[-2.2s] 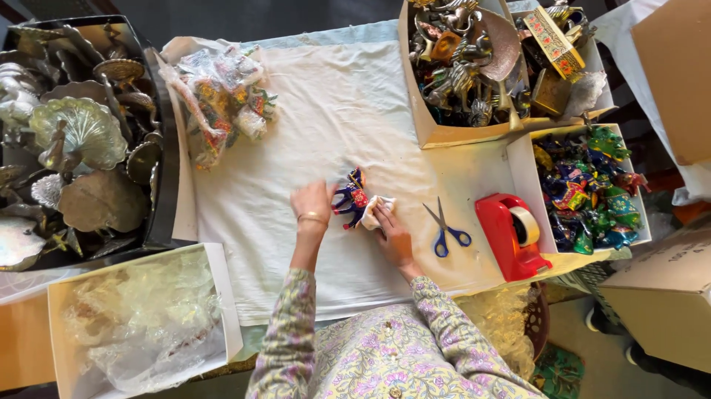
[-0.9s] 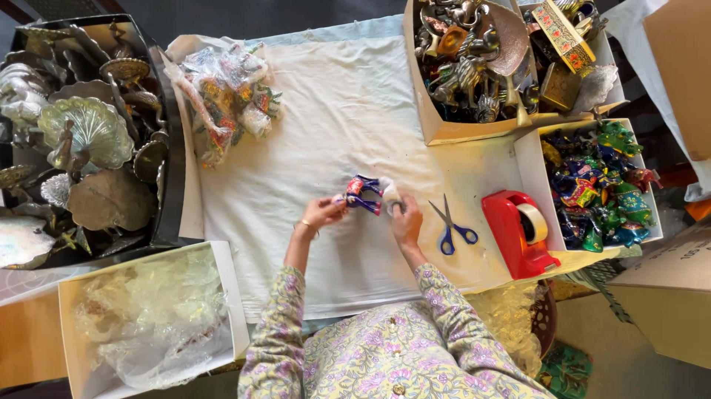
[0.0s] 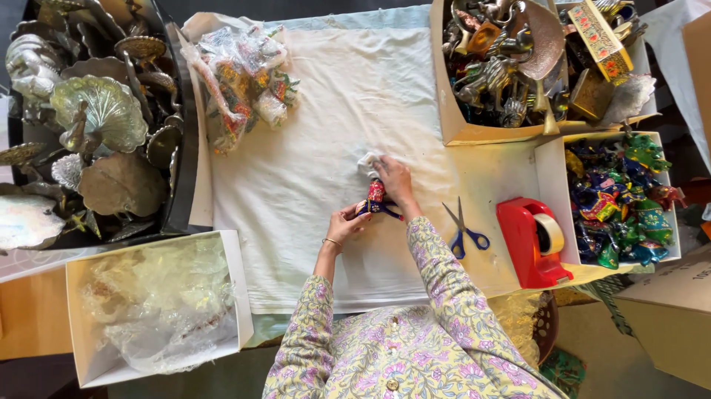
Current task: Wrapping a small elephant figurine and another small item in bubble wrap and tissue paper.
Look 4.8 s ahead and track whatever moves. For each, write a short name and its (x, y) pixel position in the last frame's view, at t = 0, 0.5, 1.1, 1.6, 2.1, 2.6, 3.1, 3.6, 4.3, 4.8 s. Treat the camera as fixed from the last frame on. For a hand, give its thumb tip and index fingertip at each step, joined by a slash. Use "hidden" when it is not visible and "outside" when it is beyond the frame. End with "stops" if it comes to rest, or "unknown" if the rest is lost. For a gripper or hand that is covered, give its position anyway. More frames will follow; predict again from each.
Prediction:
blue and red painted animal figurine: (375, 197) (363, 204) (371, 205) (359, 183) (396, 195) (382, 187) (383, 194) (397, 191) (397, 193) (388, 201)
white wiping cloth: (371, 165) (367, 179) (378, 180) (428, 195) (421, 196) (383, 189) (383, 183) (414, 219) (487, 187) (487, 187)
left hand: (369, 214)/(368, 203) (362, 212)/(362, 206) (357, 221)/(355, 210) (351, 200)/(342, 189) (385, 227)/(379, 205) (375, 222)/(369, 203) (379, 218)/(370, 199) (381, 222)/(373, 202) (360, 196)/(359, 184) (354, 204)/(349, 188)
right hand: (374, 162)/(378, 158) (358, 186)/(357, 177) (382, 180)/(382, 172) (429, 190)/(429, 185) (427, 192)/(427, 187) (377, 199)/(378, 180) (384, 184)/(378, 175) (418, 231)/(415, 215) (420, 225)/(433, 203) (407, 252)/(416, 226)

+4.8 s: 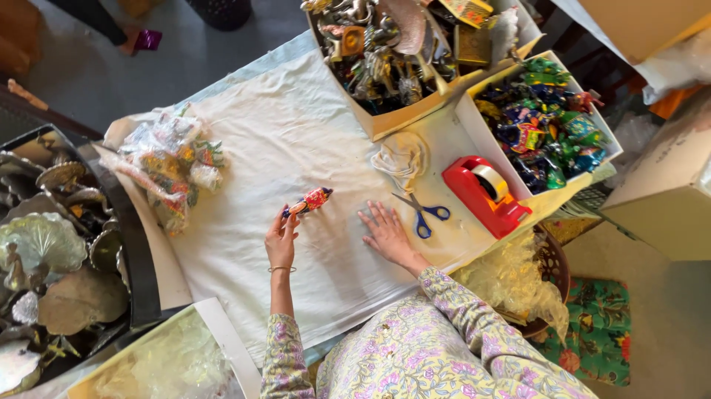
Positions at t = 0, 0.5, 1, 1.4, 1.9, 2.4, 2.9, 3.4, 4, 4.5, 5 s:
blue and red painted animal figurine: (310, 202) (302, 199) (317, 183) stops
clear bubble wrap sheet: (544, 301) (544, 301) (544, 301) (544, 301) (544, 301) (531, 291) (545, 289) (538, 280) (551, 322) (525, 320) (574, 347)
left hand: (292, 216)/(284, 204) (282, 209)/(275, 203) (360, 248)/(352, 233) (414, 272)/(416, 262) (409, 313)/(412, 305) (403, 328)/(406, 320) (426, 302)/(429, 296) (431, 302)/(435, 296) (437, 302)/(441, 297) (456, 332)/(456, 319) (478, 337)/(481, 330)
right hand: (363, 237)/(360, 211) (373, 260)/(369, 232) (386, 281)/(381, 251) (439, 296)/(438, 295) (447, 309)/(445, 309) (498, 314)/(503, 305) (519, 313)/(522, 310) (505, 294)/(516, 290) (565, 359)/(570, 350) (483, 361)/(474, 354) (606, 390)/(610, 391)

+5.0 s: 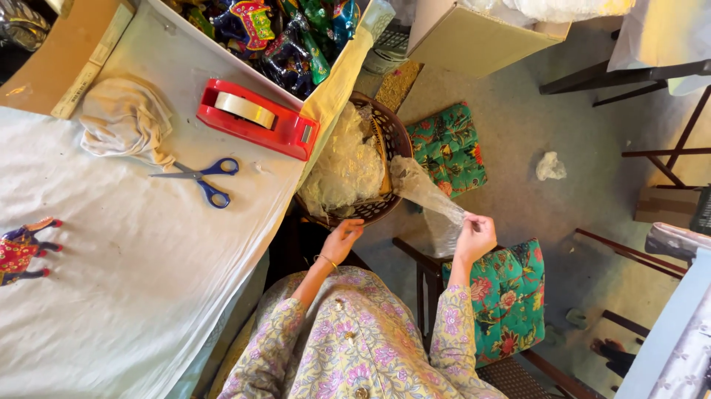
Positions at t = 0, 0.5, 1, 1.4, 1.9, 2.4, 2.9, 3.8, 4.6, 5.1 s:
blue and red painted animal figurine: (19, 254) (19, 254) (19, 254) (19, 254) (19, 254) (19, 254) (19, 254) (72, 202) (66, 289) (91, 293)
clear bubble wrap sheet: (431, 203) (466, 242) (272, 245) (163, 279) (166, 275) (163, 272) (107, 315) (11, 366) (109, 271) (79, 305)
left hand: (360, 231)/(361, 222) (352, 215)/(368, 219) (253, 264)/(205, 215) (172, 336)/(94, 312) (132, 314)/(108, 307) (153, 304)/(168, 277) outside/(10, 380) (80, 260)/(32, 240) (224, 236)/(204, 226) (204, 296)/(178, 287)
right hand: (468, 215)/(470, 216) (422, 228)/(430, 224) (310, 275)/(312, 276) (257, 214)/(245, 232) (212, 194)/(210, 183) (191, 196)/(190, 186) (185, 203)/(188, 200) (107, 202)/(84, 173) (97, 292)/(67, 267) (88, 196)/(71, 174)

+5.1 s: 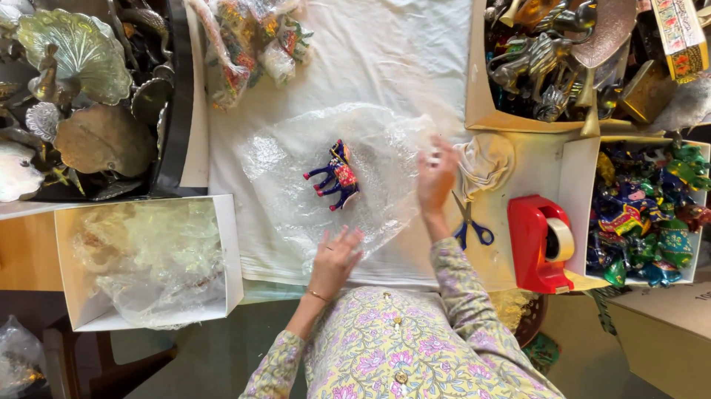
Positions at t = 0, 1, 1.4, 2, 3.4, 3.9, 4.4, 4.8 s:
clear bubble wrap sheet: (337, 180) (358, 195) (359, 189) (355, 177) (357, 189) (352, 184) stops
left hand: (364, 256)/(364, 234) (414, 123)/(408, 122) (429, 152)/(427, 134) (425, 130)/(410, 98) (335, 197)/(304, 174) (325, 199)/(294, 179) (445, 181)/(440, 143) (448, 176)/(446, 164)
right hand: (419, 152)/(433, 138) (446, 211)/(458, 207) (455, 210)/(457, 220) (456, 211)/(483, 205) (435, 131)/(431, 120) (436, 205)/(450, 191) (439, 238)/(449, 216) (480, 249)/(483, 239)

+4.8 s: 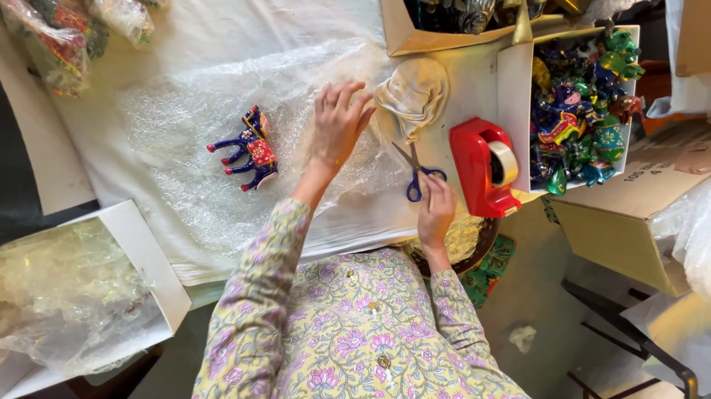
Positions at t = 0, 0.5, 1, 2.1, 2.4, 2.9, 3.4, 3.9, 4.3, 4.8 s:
clear bubble wrap sheet: (261, 142) (266, 150) (268, 153) (280, 138) stops
left hand: (374, 110)/(370, 96) (380, 177)/(363, 141) (384, 183)/(362, 141) (296, 232)/(292, 219) (323, 236)/(329, 230) (232, 184)/(186, 168) (314, 204)/(307, 202) (315, 205)/(315, 198) (317, 202)/(318, 195) (320, 193)/(315, 192)
right hand: (419, 187)/(421, 176) (392, 162)/(390, 156) (431, 145)/(433, 130) (350, 190)/(357, 151) (347, 187)/(348, 155) (337, 157)/(356, 115) (337, 202)/(334, 197) (336, 222)/(330, 210) (334, 223)/(329, 204) (335, 221)/(329, 204)

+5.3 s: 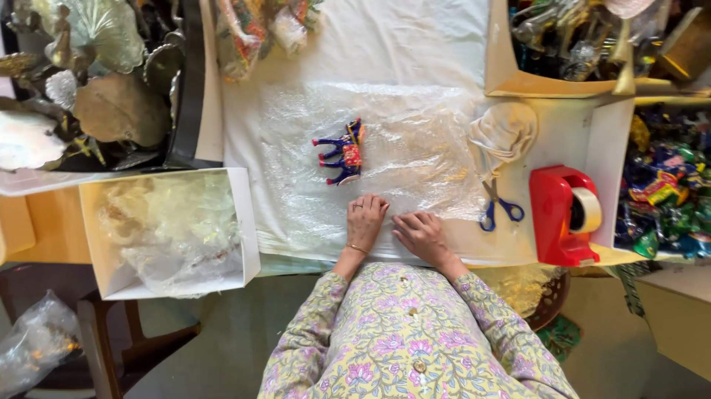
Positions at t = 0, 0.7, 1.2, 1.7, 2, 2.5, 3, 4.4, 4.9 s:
clear bubble wrap sheet: (372, 157) (367, 159) (365, 158) (369, 162) (369, 162) (359, 172) (347, 164) (343, 155) (342, 153)
left hand: (388, 206)/(380, 203) (394, 209)/(391, 208) (392, 207)/(390, 206) (348, 216)/(345, 212) (301, 233)/(287, 221) (264, 128)/(246, 129) (296, 123)/(263, 109) (443, 227)/(450, 202) (418, 130)/(415, 94)
right hand: (396, 234)/(395, 220) (402, 231)/(399, 214) (401, 231)/(398, 215) (406, 228)/(411, 208) (407, 215)/(415, 193) (409, 206)/(422, 180) (448, 159)/(452, 148) (416, 118)/(419, 92) (422, 110)/(421, 102)

